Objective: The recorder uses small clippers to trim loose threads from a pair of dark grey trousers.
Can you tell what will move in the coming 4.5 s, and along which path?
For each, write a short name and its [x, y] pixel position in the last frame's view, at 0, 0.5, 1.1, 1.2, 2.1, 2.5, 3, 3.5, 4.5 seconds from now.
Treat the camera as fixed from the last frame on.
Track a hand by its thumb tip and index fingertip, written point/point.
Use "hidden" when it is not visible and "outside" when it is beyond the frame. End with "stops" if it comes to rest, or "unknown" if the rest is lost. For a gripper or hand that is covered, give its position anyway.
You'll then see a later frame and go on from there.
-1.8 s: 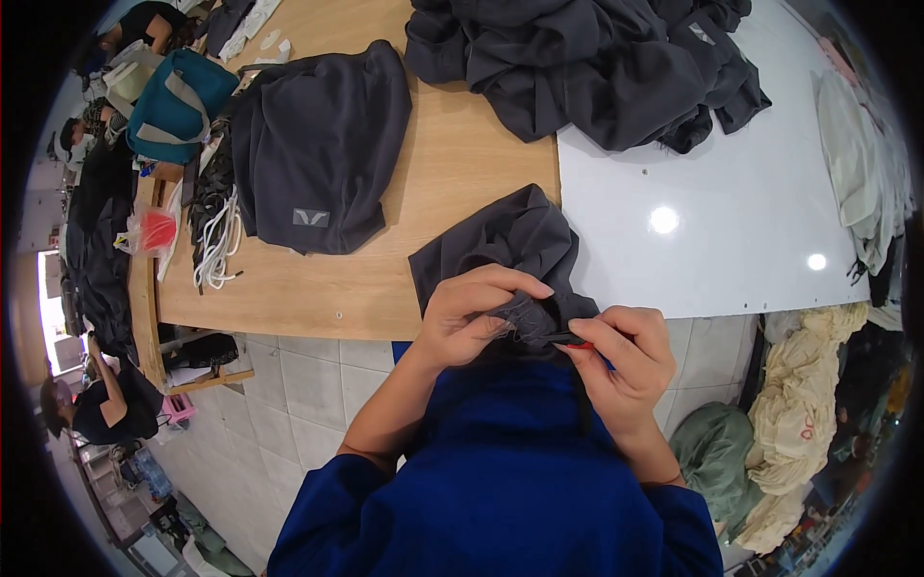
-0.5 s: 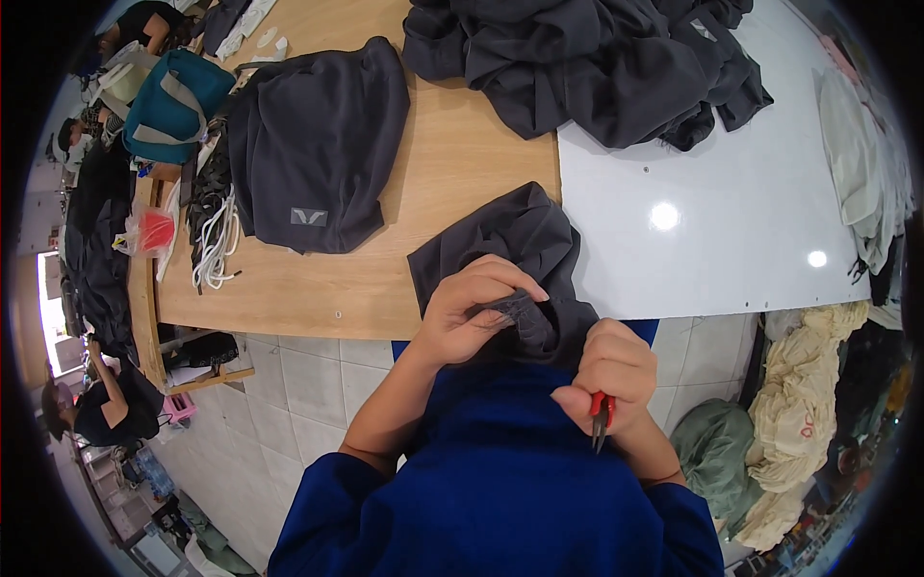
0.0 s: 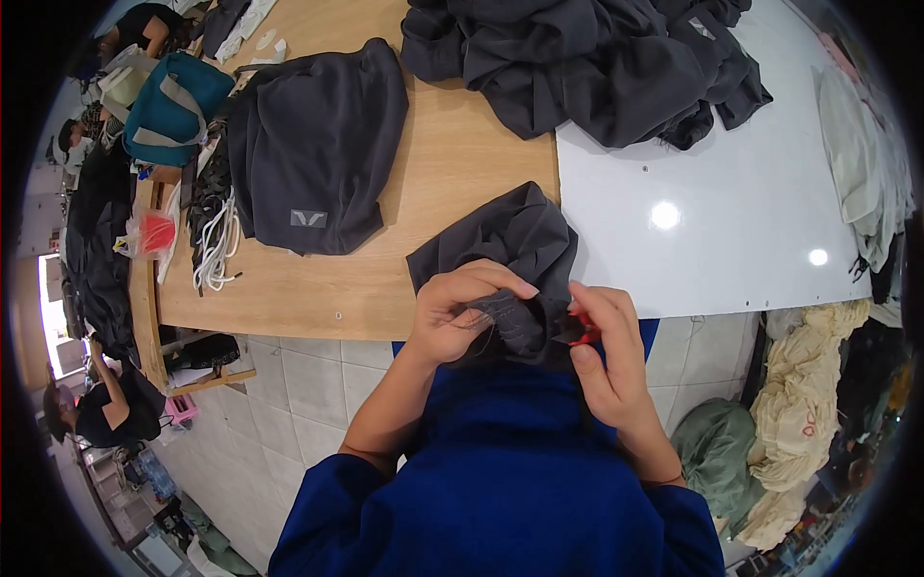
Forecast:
red-handled thread clippers: [580, 332] [559, 343] [560, 338] [563, 338] [564, 331] [556, 329] stops
right hand: [569, 340]/[575, 294] [555, 351]/[563, 318] [559, 348]/[572, 316] [560, 347]/[574, 315] [555, 340]/[568, 301] [556, 340]/[566, 309] [556, 340]/[565, 312] [558, 342]/[570, 308] [548, 343]/[559, 309]

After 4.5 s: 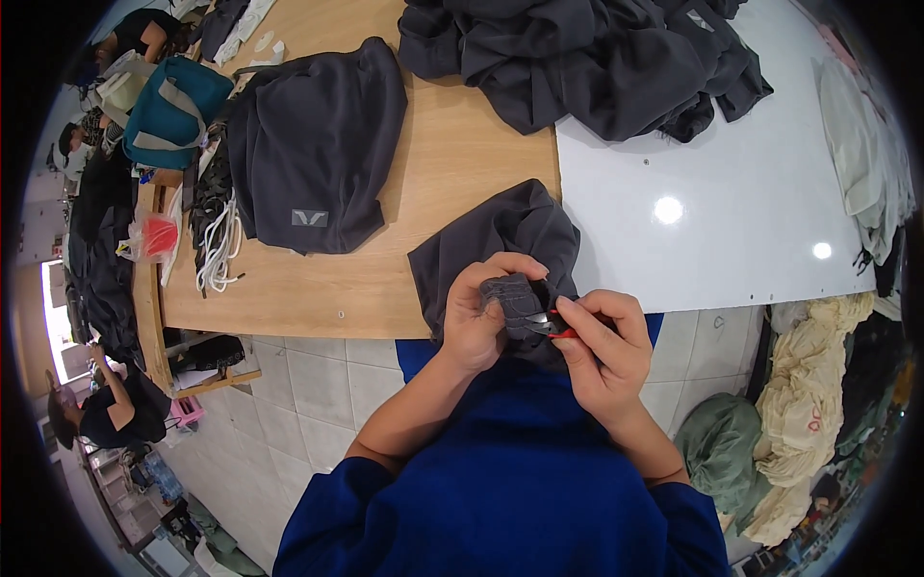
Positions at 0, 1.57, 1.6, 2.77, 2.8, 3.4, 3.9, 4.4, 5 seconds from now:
dark grey trousers: [502, 254] [511, 263] [511, 263] [526, 259] [525, 259] [527, 266] stops
red-handled thread clippers: [556, 325] [631, 322] [639, 315] [608, 314] [607, 314] [591, 309] [587, 315] [596, 324] [593, 309]
left hand: [495, 312]/[512, 289] [506, 329]/[517, 316] [509, 334]/[520, 321] [554, 312]/[549, 281] [554, 312]/[549, 282] [558, 309]/[556, 286] [552, 307]/[552, 290] [555, 306]/[550, 284] [548, 297]/[559, 283]
right hand: [550, 338]/[560, 304] [584, 317]/[598, 296] [588, 311]/[599, 292] [588, 318]/[607, 278] [587, 318]/[607, 278] [580, 324]/[599, 286] [578, 329]/[594, 289] [581, 326]/[601, 285] [581, 316]/[601, 277]

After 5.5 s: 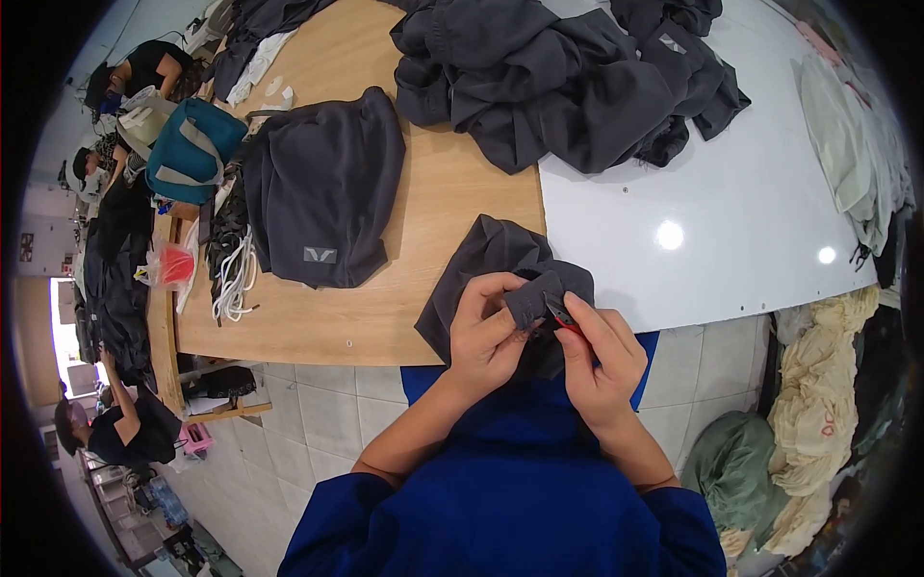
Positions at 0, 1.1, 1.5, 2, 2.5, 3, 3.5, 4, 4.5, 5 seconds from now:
dark grey trousers: [513, 296] [514, 294] [501, 280] [501, 276] [507, 288] [506, 290] stops
red-handled thread clippers: [566, 320] [670, 299] [594, 313] [573, 308] [627, 265] [579, 341] [566, 330] [575, 329] [578, 340] [571, 330]
left hand: [535, 316]/[540, 298] [528, 316]/[531, 307] [538, 332]/[531, 322] [525, 313]/[524, 316] [519, 341]/[521, 335] [505, 316]/[519, 319] [506, 320]/[520, 321] [510, 326]/[524, 326] [514, 329]/[526, 328] [521, 328]/[531, 322]
right hand: [558, 330]/[570, 295] [629, 278]/[630, 264] [563, 302]/[568, 300] [555, 296]/[557, 292] [596, 264]/[593, 283] [566, 356]/[566, 317] [558, 344]/[561, 309] [560, 342]/[566, 305] [563, 354]/[566, 315] [556, 345]/[562, 308]

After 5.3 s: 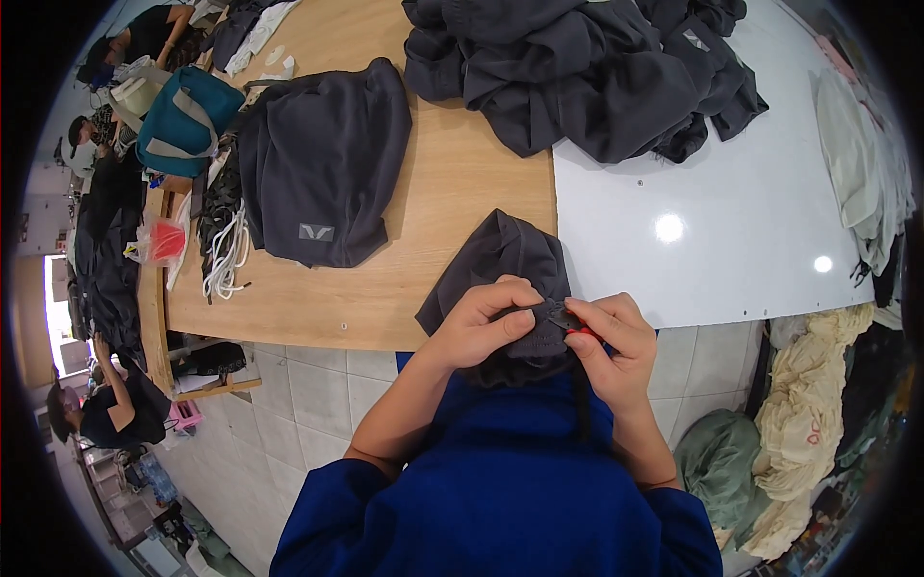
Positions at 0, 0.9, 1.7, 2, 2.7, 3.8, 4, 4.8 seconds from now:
red-handled thread clippers: [576, 325] [589, 322] [625, 269] [603, 319] [590, 341] [578, 336] [584, 332] [599, 335]
left hand: [532, 322]/[542, 320] [528, 322]/[539, 321] [535, 343]/[546, 338] [527, 314]/[537, 326] [533, 312]/[544, 323] [537, 310]/[535, 331] stops
right hand: [560, 339]/[569, 302] [566, 336]/[575, 301] [587, 279]/[583, 289] [603, 316]/[593, 288] [572, 348]/[579, 314] stops

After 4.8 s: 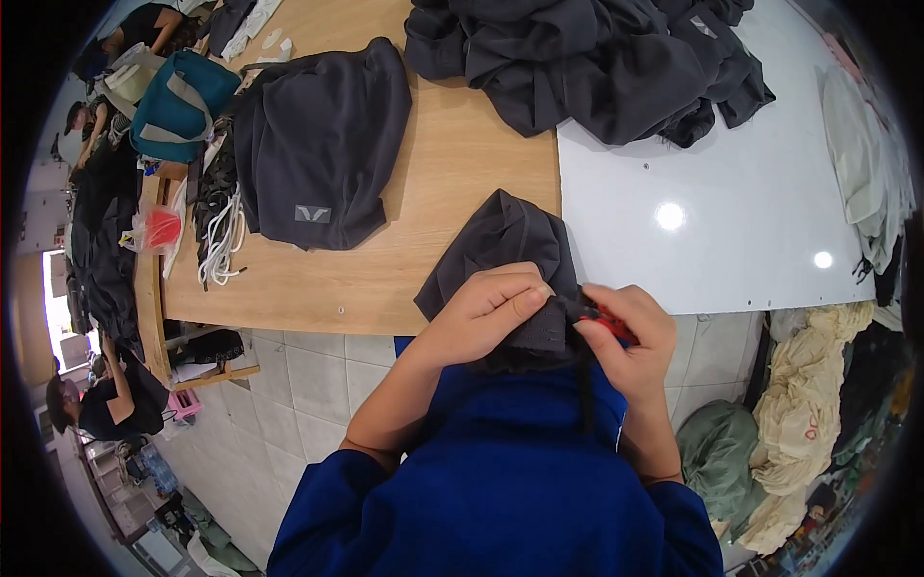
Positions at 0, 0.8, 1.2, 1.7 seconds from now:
red-handled thread clippers: [605, 320] [596, 317] [622, 329] [598, 312]
left hand: [546, 296]/[533, 314] [533, 321]/[537, 308] [537, 305]/[538, 290] [529, 298]/[540, 289]
right hand: [573, 329]/[586, 295] [563, 305]/[566, 289] [578, 329]/[585, 320] [589, 324]/[598, 283]

